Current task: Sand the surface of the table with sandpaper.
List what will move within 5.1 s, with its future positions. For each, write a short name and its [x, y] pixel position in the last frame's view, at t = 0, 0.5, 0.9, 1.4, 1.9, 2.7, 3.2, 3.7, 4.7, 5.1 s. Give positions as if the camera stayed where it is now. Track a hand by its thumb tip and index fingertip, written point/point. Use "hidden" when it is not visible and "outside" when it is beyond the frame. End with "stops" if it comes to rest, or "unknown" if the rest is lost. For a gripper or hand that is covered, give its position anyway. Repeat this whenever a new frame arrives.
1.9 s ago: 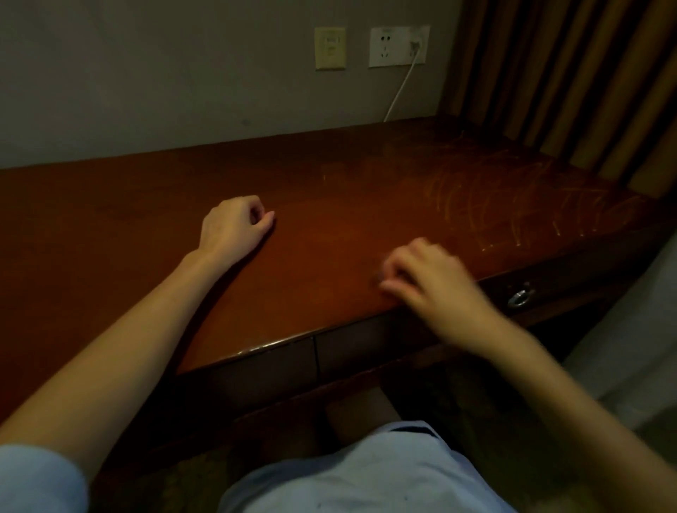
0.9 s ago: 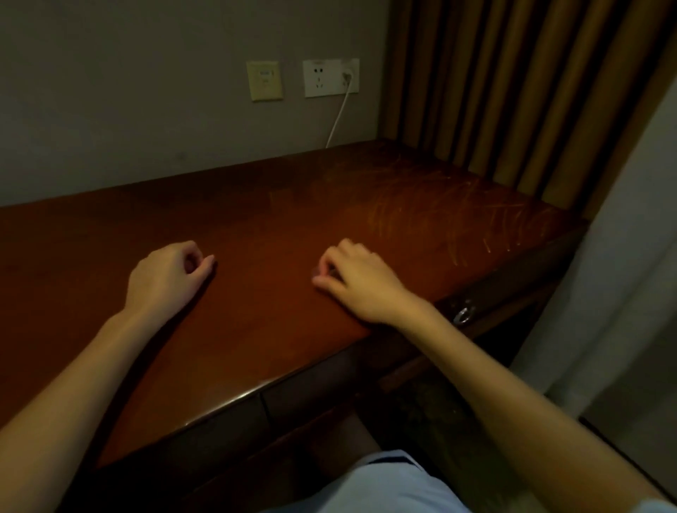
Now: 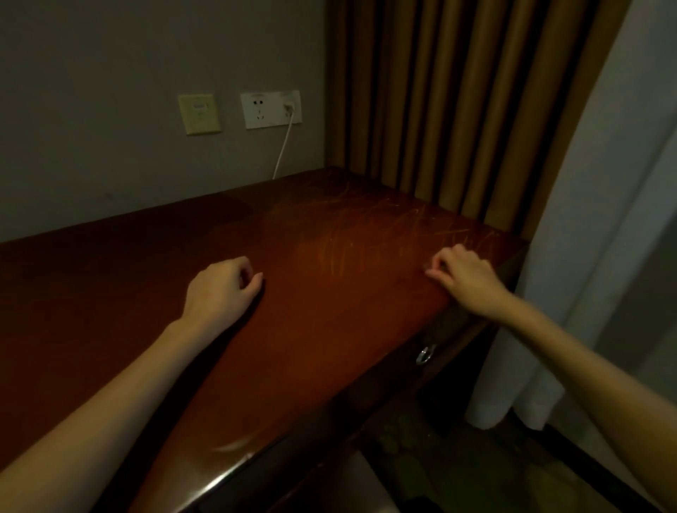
small reddish-brown piece of sandpaper: [433, 269] [398, 281] [484, 223] [480, 233] [291, 305] [264, 284] [323, 281] [391, 221] [445, 226] [356, 228]
left hand: [262, 270]/[254, 279] [273, 259]/[265, 266] [273, 261]/[266, 269] [272, 261]/[265, 270] [272, 259]/[263, 270] [253, 249]/[249, 262] [264, 257]/[258, 267] [287, 245]/[281, 255] [307, 241]/[301, 250] [308, 241]/[303, 249]
right hand: [424, 271]/[431, 270] [393, 288]/[398, 284] [475, 222]/[483, 228] [474, 232]/[481, 237] [291, 306]/[294, 304] [262, 283]/[267, 282] [320, 284]/[324, 284] [385, 224]/[389, 224] [443, 225]/[447, 225] [354, 228]/[355, 228]

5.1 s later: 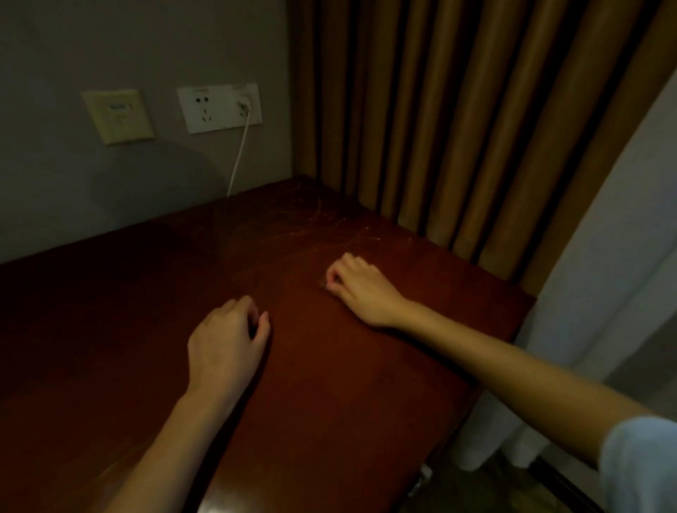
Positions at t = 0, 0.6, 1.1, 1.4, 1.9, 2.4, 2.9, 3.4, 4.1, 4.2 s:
small reddish-brown piece of sandpaper: [328, 280] [414, 287] [192, 336] [281, 257] [209, 297] [313, 264] [311, 226] [259, 254] [282, 278] [257, 270]
left hand: [265, 311]/[257, 325] [264, 309]/[256, 324] [175, 293]/[173, 309] [182, 296]/[178, 312] [185, 293]/[176, 293] [189, 299]/[186, 293] stops
right hand: [326, 282]/[328, 279] [412, 287]/[415, 288] [189, 342]/[193, 335] [278, 259]/[280, 259] [202, 302]/[205, 296] [308, 264]/[310, 261] [308, 227]/[310, 226] [256, 253]/[258, 252] [283, 273]/[282, 278] [259, 267]/[258, 270]

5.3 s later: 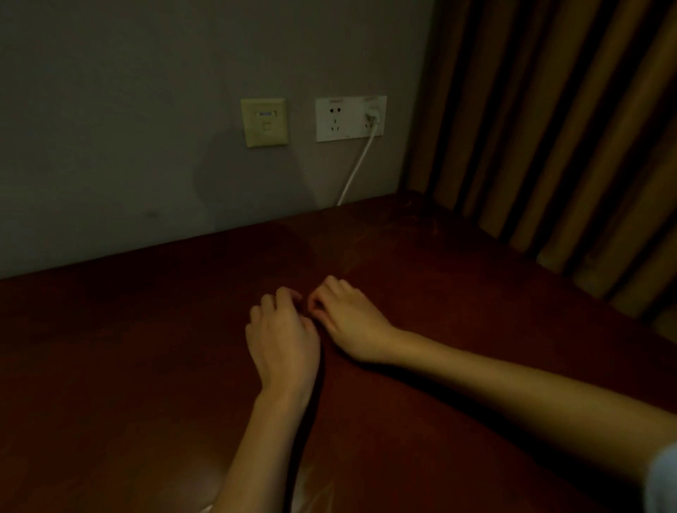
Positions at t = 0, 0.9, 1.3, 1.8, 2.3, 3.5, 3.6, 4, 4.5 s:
small reddish-brown piece of sandpaper: [312, 306] [323, 281] [381, 224] [297, 254] [335, 245] [321, 204] [358, 202] [341, 253] [452, 215]
left hand: [302, 310]/[295, 295] [304, 281]/[299, 272] [301, 277]/[294, 268] [301, 276]/[291, 265] [300, 281]/[285, 272] [300, 279]/[285, 270] [301, 281]/[287, 272] [301, 279]/[288, 269] [302, 284]/[288, 275]
right hand: [312, 305]/[309, 301] [320, 282]/[318, 279] [379, 224]/[379, 226] [298, 253]/[297, 251] [328, 247]/[329, 247] [320, 207]/[322, 208] [356, 201]/[359, 204] [343, 256]/[344, 254] [453, 215]/[456, 215]

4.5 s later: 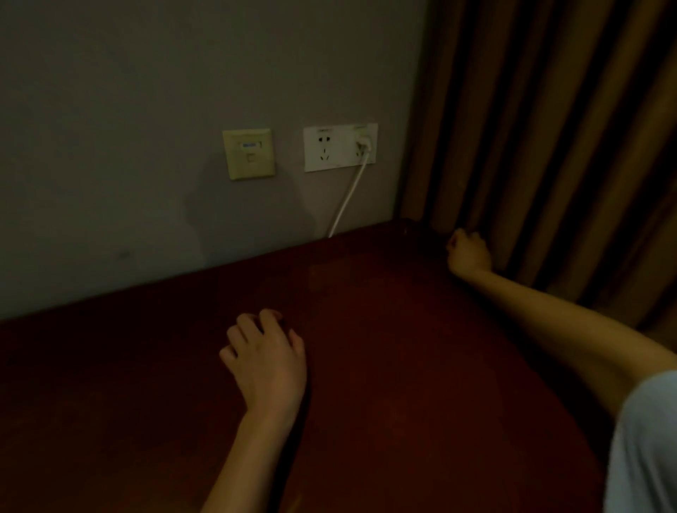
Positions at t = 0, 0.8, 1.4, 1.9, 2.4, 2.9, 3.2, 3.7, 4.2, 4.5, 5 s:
small reddish-brown piece of sandpaper: [451, 245] [351, 239] [353, 236] [354, 233] [385, 243] [382, 234] [386, 262] [395, 337] [543, 344] outside [673, 422]
left hand: [289, 334]/[273, 323] [289, 326]/[274, 316] [290, 330]/[275, 319] [288, 328]/[273, 317] [288, 333]/[275, 322] [288, 331]/[275, 321] [287, 330]/[274, 320] [287, 331]/[272, 321] [282, 423]/[277, 394] [290, 470]/[296, 440] [294, 469]/[300, 440]
right hand: [453, 245]/[455, 244] [353, 240]/[353, 242] [414, 226]/[416, 216] [357, 236]/[350, 231] [387, 248]/[382, 239] [381, 237]/[375, 234] [491, 265]/[490, 268] [404, 357]/[375, 330] [545, 358]/[540, 323] outside outside/[672, 397]

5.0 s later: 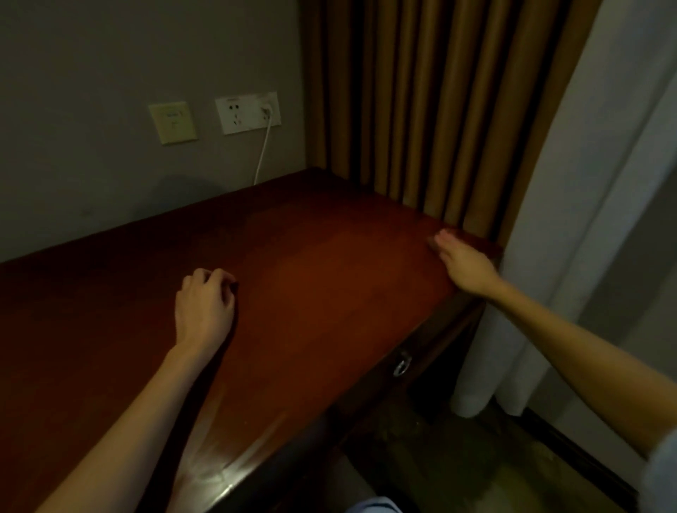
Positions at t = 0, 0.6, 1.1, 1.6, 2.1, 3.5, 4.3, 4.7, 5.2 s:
small reddish-brown piece of sandpaper: [436, 243] [460, 240] [361, 293] [393, 259] [231, 382] outside [337, 295] [341, 266] [377, 213]
left hand: [226, 286]/[230, 277] [223, 291]/[227, 281] [224, 291]/[227, 281] [221, 292]/[226, 286] [33, 469]/[38, 449] outside [110, 386]/[109, 379] [204, 313]/[202, 312] [209, 297]/[206, 298]
right hand: [443, 252]/[438, 233] [463, 249]/[464, 244] [354, 313]/[362, 306] [382, 268]/[394, 268] [221, 402]/[235, 390] outside [337, 307]/[338, 300] [339, 272]/[341, 268] [375, 216]/[383, 214]

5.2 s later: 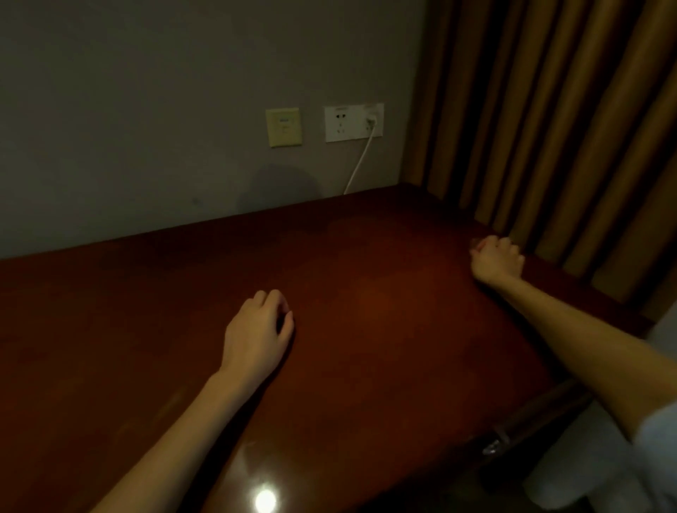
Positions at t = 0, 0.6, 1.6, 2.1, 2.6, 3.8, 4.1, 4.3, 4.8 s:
small reddish-brown piece of sandpaper: [478, 246] [342, 239] [16, 440] outside [197, 255] outside outside hidden outside
left hand: [292, 308]/[289, 309] [132, 350]/[131, 349] outside outside outside outside unknown
right hand: [476, 249]/[485, 248] [338, 241]/[349, 236] [47, 448]/[51, 427] outside [193, 260]/[210, 253] outside outside unknown

